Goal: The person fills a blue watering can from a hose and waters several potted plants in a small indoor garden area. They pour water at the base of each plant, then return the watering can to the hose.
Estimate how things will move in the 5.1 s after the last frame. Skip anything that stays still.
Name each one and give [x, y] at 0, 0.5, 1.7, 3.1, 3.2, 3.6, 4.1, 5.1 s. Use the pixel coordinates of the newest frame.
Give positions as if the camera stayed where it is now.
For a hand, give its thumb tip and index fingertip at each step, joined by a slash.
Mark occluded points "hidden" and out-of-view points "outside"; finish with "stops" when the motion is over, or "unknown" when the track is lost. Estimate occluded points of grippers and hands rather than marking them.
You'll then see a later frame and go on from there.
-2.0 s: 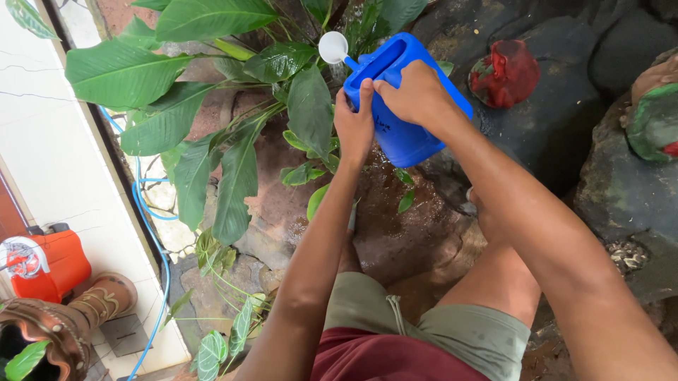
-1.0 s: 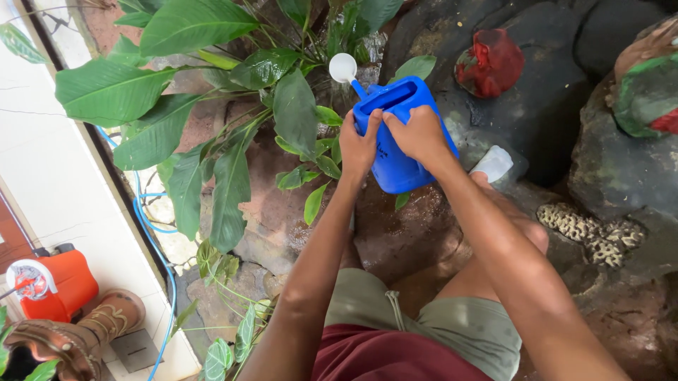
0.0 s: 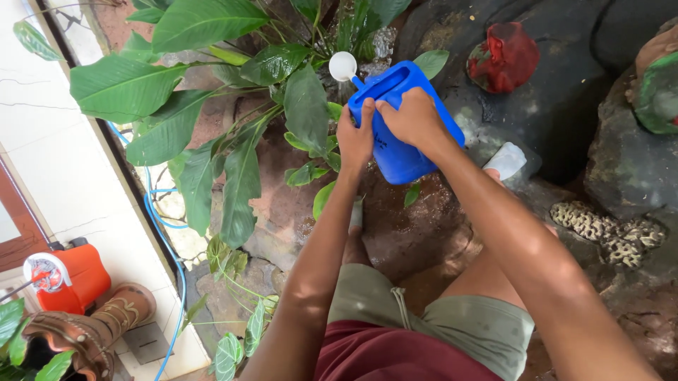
blue watering can: [405, 122] [410, 116] [411, 124] [417, 107] [420, 110] [431, 134] [425, 132] [397, 77]
left hand: [372, 101]/[361, 104] [374, 97]/[363, 100] [376, 100]/[368, 104] [370, 80]/[367, 109] [375, 82]/[370, 111] [394, 101]/[392, 124] [389, 99]/[389, 119] [351, 50]/[350, 80]
right hand: [384, 102]/[404, 115] [385, 98]/[405, 108] [388, 103]/[402, 113] [385, 80]/[410, 90] [387, 82]/[414, 97] [408, 102]/[431, 122] [405, 100]/[424, 122] [362, 45]/[388, 65]

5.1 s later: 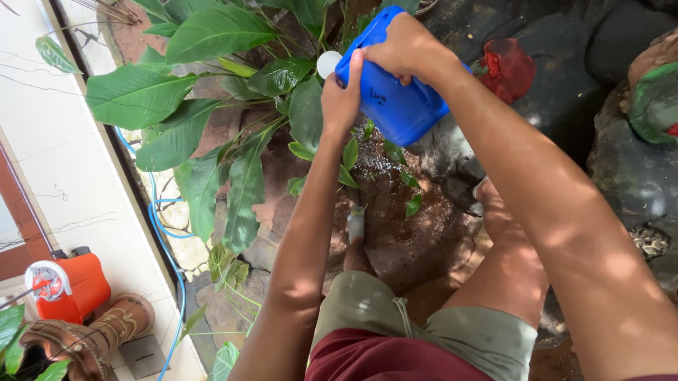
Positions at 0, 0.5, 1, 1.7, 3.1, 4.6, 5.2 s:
blue watering can: [399, 80] [412, 72] [425, 80] [411, 101] [398, 89] [425, 67] [422, 63]
left hand: [356, 54]/[355, 84] [359, 60]/[363, 89] [376, 93]/[383, 101] [377, 94]/[369, 86] [366, 43]/[368, 71] [390, 9]/[372, 50] [384, 3]/[370, 46]
right hand: [367, 51]/[391, 69] [367, 54]/[400, 60] [376, 84]/[405, 81] [380, 81]/[408, 87] [380, 12]/[384, 41] outside outside

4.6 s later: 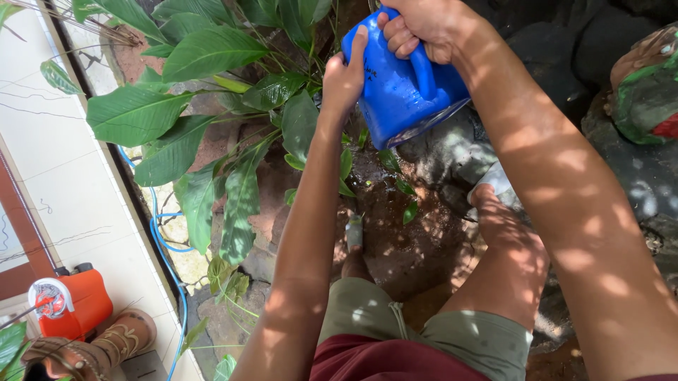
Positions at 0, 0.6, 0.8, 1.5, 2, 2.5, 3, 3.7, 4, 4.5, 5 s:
blue watering can: [403, 83] [399, 79] [400, 82] [405, 90] [411, 99] [407, 150] [403, 156] [398, 157] stops
left hand: [364, 31]/[351, 69] [358, 26]/[349, 65] [360, 30]/[353, 68] [370, 42]/[354, 77] [381, 53]/[372, 69] [410, 110]/[374, 106] [405, 115]/[373, 112] [399, 114]/[373, 118] [399, 119]/[372, 123] [398, 122]/[370, 126] [408, 137]/[376, 123]
right hand: outside/[385, 21] outside/[382, 18] outside/[383, 22] outside/[389, 34] [406, 17]/[409, 52] [435, 94]/[425, 123] [434, 102]/[425, 128] [428, 101]/[419, 127] [425, 103]/[416, 129] [424, 108]/[414, 133] [421, 131]/[424, 155]

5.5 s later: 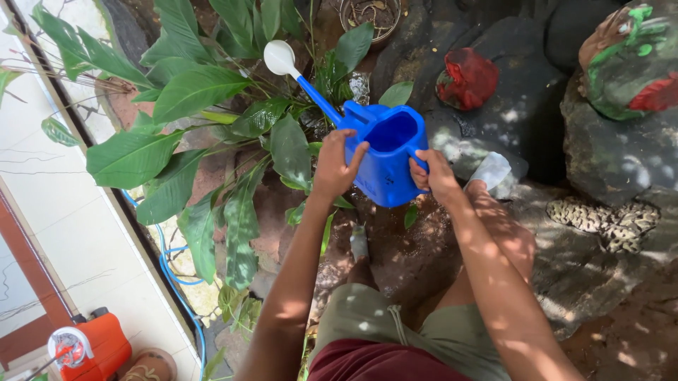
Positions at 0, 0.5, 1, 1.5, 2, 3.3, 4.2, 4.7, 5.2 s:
blue watering can: [383, 153] [387, 166] [385, 176] [396, 172] [397, 180] [419, 215] [412, 300] [383, 298] [372, 292]
left hand: [367, 142]/[355, 132] [376, 130]/[373, 124] [381, 136]/[363, 151] [396, 147]/[380, 162] [398, 157]/[382, 170] [415, 204]/[405, 206] [419, 297]/[407, 291] [385, 292]/[377, 287] [372, 295]/[362, 289]
right hand: [417, 148]/[424, 173] [435, 170]/[443, 193] [443, 181]/[448, 202] [458, 188]/[453, 199] [455, 196]/[449, 198] [509, 280]/[537, 264] [459, 316]/[458, 317] [430, 309]/[441, 321] [418, 295]/[427, 306]

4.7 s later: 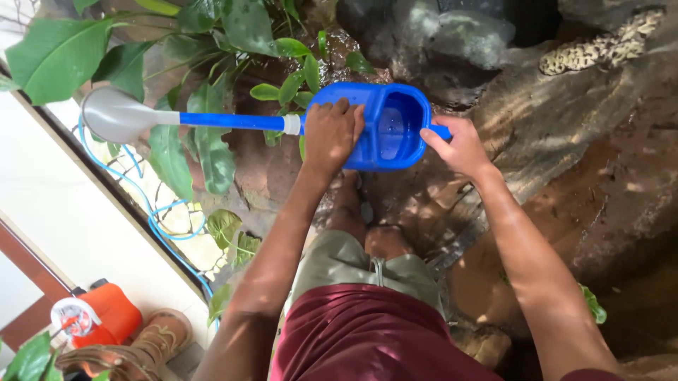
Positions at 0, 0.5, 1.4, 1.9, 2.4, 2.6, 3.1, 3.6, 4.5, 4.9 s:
blue watering can: [364, 127] [353, 133] [336, 142] [319, 143] [291, 151] [276, 156] [241, 174] [222, 195] [156, 252] [122, 271]
left hand: [364, 108]/[356, 116] [350, 120]/[340, 126] [332, 133]/[322, 137] [313, 137]/[306, 138] [283, 144]/[278, 147] [267, 149]/[263, 153] [227, 166]/[225, 167] [200, 191]/[202, 194] [130, 244]/[141, 244] [85, 272]/[103, 276]
right hand: [419, 131]/[433, 143] [405, 133]/[417, 142] [388, 140]/[397, 145] [367, 141]/[378, 141] [334, 142]/[346, 145] [323, 145]/[334, 150] [279, 152]/[295, 152] [264, 169]/[277, 172] [184, 220]/[195, 227] [147, 231]/[159, 233]

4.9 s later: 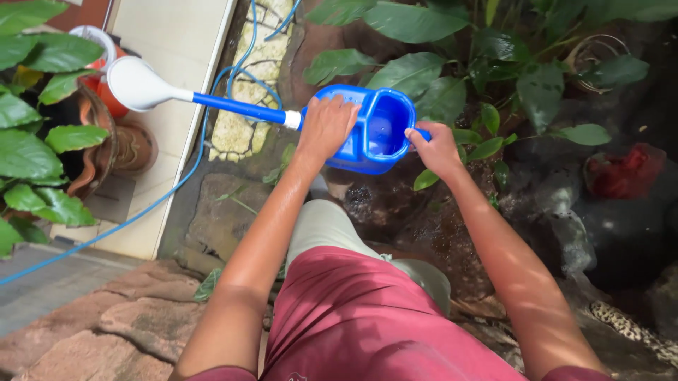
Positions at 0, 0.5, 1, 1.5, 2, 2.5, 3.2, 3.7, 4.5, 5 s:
blue watering can: [357, 129] [306, 87] [244, 39] outside outside outside outside outside outside outside
left hand: [360, 106]/[346, 117] [299, 63]/[291, 77] [231, 13]/[227, 29] outside outside outside outside outside outside outside
right hand: [403, 130]/[405, 140] [354, 86]/[359, 97] [297, 30]/[301, 41] outside outside outside outside outside outside outside

